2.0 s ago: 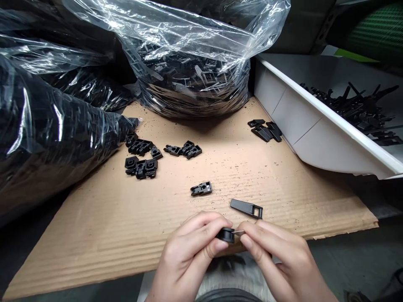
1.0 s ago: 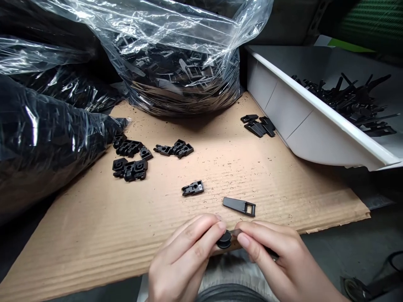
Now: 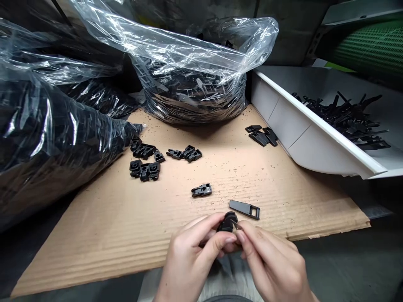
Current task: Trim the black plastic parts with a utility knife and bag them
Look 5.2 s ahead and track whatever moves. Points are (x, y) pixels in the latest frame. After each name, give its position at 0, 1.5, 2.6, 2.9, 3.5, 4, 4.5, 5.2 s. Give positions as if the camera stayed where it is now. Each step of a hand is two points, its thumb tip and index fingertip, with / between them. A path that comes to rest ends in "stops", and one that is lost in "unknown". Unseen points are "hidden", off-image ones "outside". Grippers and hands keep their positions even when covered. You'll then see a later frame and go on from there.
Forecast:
utility knife: (238, 228) (285, 246) (254, 236) (244, 234) (256, 268) (252, 211) (247, 233) (243, 236)
black plastic hooked clip: (201, 190) (201, 190) (218, 228) (220, 230) (218, 218) (223, 238) (215, 223) (216, 226)
left hand: (227, 231)/(230, 219) (192, 209)/(194, 185) (216, 236)/(225, 221) (217, 236)/(228, 220) (218, 229)/(224, 213) (227, 243)/(232, 233) (217, 226)/(215, 206) (219, 229)/(227, 226)
right hand: (244, 243)/(236, 227) (277, 237)/(265, 214) (248, 238)/(235, 229) (243, 233)/(235, 246) (236, 247)/(239, 273) (237, 213)/(234, 216) (251, 242)/(236, 224) (243, 236)/(229, 223)

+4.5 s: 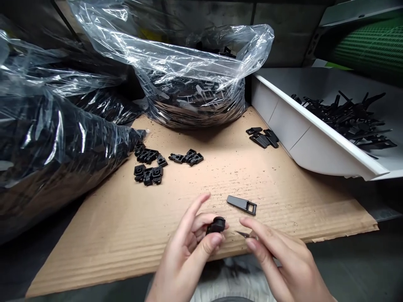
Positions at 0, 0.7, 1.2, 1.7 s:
utility knife: (247, 236) (243, 239) (240, 241) (256, 232)
black plastic hooked clip: (216, 226) (217, 227) (219, 234) (220, 235)
left hand: (217, 229)/(215, 209) (220, 232)/(227, 228) (219, 242)/(231, 233) (212, 238)/(225, 221)
right hand: (251, 244)/(237, 227) (244, 238)/(229, 226) (234, 245)/(237, 272) (246, 239)/(244, 260)

